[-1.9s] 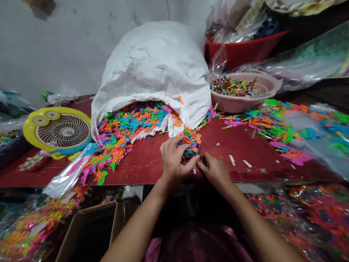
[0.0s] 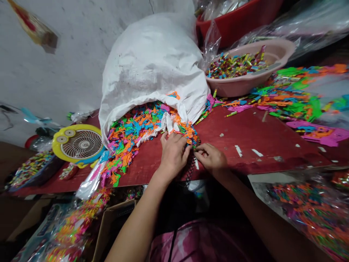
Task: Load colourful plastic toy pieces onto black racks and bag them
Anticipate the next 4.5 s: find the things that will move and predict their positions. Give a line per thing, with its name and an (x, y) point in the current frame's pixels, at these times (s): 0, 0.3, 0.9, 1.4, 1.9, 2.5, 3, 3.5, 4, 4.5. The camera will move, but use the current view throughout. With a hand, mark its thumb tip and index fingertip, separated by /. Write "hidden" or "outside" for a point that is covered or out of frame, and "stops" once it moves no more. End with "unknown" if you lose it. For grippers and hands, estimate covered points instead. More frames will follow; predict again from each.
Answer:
black plastic rack: (189, 166) (188, 167) (183, 162) (184, 164) (182, 164) (184, 164) (184, 164) (184, 164) (186, 165) (186, 161)
blue and green toy piece: hidden hidden (202, 138) (200, 142) (197, 144) (195, 143) (193, 144) stops
left hand: (190, 146)/(188, 147) (192, 145)/(190, 145) (184, 169)/(178, 159) (185, 170)/(180, 159) (184, 170)/(179, 159) (185, 170)/(180, 159) (184, 170)/(180, 159) (185, 171)/(182, 160) (181, 153)/(180, 149) (183, 146)/(182, 144)

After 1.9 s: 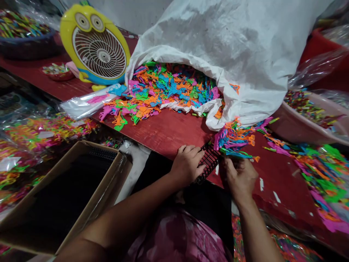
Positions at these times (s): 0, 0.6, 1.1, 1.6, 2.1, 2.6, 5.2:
blue and green toy piece: (238, 154) (234, 151) (233, 151) (224, 149) (224, 149) (224, 148) hidden
left hand: (206, 166)/(205, 153) (206, 166)/(206, 154) (206, 167)/(207, 154) (205, 168)/(208, 156) (211, 149)/(210, 145) (213, 144)/(212, 140) unknown
right hand: (227, 158)/(229, 161) (225, 155)/(225, 159) (229, 156)/(232, 161) (226, 156)/(228, 156) (225, 156)/(227, 160) (225, 154)/(224, 157) (306, 164)/(294, 157)

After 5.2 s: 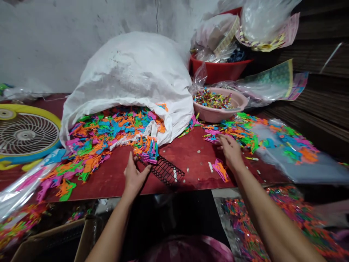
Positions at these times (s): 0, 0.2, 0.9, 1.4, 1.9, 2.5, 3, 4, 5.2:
black plastic rack: hidden (162, 168) (171, 159) (174, 157) (170, 160) (172, 158) (173, 155) (177, 153) (177, 154)
pink and blue toy piece: (213, 138) (213, 138) (213, 139) (201, 148) (183, 152) (182, 151) (179, 153) (169, 156) hidden
right hand: (220, 137)/(217, 135) (225, 153)/(222, 150) (228, 146)/(224, 146) (192, 159)/(193, 158) (176, 162)/(180, 166) (177, 161)/(177, 163) (174, 163)/(175, 166) (171, 162)/(170, 161) (171, 165)/(173, 169)

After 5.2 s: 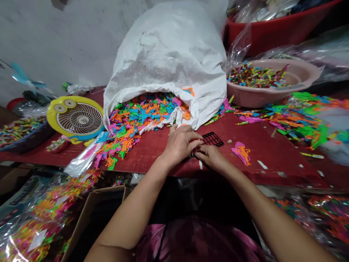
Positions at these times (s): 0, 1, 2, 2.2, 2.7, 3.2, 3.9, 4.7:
black plastic rack: (205, 142) (204, 140) (200, 144) (199, 145) (198, 149) (198, 150) (192, 153) (192, 158)
pink toy piece: hidden hidden (241, 121) (236, 128) (233, 128) (230, 132) (224, 138) (206, 150)
left hand: (202, 142)/(202, 139) (200, 139)/(200, 140) (184, 155)/(174, 147) (181, 154)/(174, 147) (180, 153)/(171, 138) (187, 149)/(164, 132) (185, 151)/(179, 137) (186, 151)/(188, 140)
right hand: (196, 153)/(199, 157) (195, 153)/(197, 158) (245, 128)/(237, 128) (239, 136)/(235, 136) (231, 139)/(236, 135) unknown

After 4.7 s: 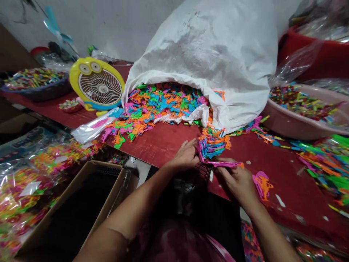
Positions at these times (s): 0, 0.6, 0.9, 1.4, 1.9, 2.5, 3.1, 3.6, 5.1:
black plastic rack: (203, 166) (201, 170) (201, 170) (201, 170) (199, 171) (208, 165) (207, 168) (205, 167) (218, 169)
pink toy piece: (225, 164) (220, 162) (219, 159) (220, 163) (214, 160) (214, 160) (215, 158) (211, 156) (226, 152)
left hand: (200, 157)/(205, 146) (199, 157)/(206, 141) (200, 158)/(206, 142) (201, 157)/(205, 142) (200, 157)/(205, 142) (215, 160)/(213, 158) (211, 158)/(203, 161) unknown
right hand: (219, 166)/(216, 163) (215, 164)/(215, 169) (214, 163)/(215, 168) (215, 164)/(217, 171) (213, 162)/(214, 165) (213, 163)/(213, 166) (211, 162)/(211, 163) (212, 163)/(210, 165) outside

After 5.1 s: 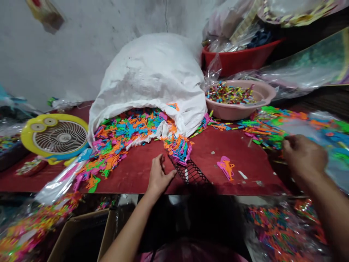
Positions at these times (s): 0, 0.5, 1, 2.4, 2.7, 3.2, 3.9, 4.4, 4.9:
black plastic rack: (188, 170) (190, 170) (191, 165) (183, 164) stops
pink toy piece: (188, 153) (188, 153) (186, 149) (181, 150) stops
green toy piece: hidden (228, 157) (221, 154) (196, 176) (195, 179) (195, 171) (200, 159) (199, 159) (200, 157)
left hand: (177, 170)/(165, 155) (182, 165)/(166, 145) (182, 167)/(165, 157) (196, 188)/(190, 170) (197, 191)/(201, 200) (196, 188)/(201, 193) (169, 172)/(160, 162) (170, 177)/(163, 169) (171, 177)/(163, 168)
right hand: (283, 142)/(284, 139) (242, 161)/(240, 158) (231, 159)/(224, 153) (201, 159)/(206, 168) (199, 190)/(205, 192) (191, 184)/(197, 186) (189, 167)/(193, 168) (191, 170)/(195, 171) (191, 168)/(193, 168)

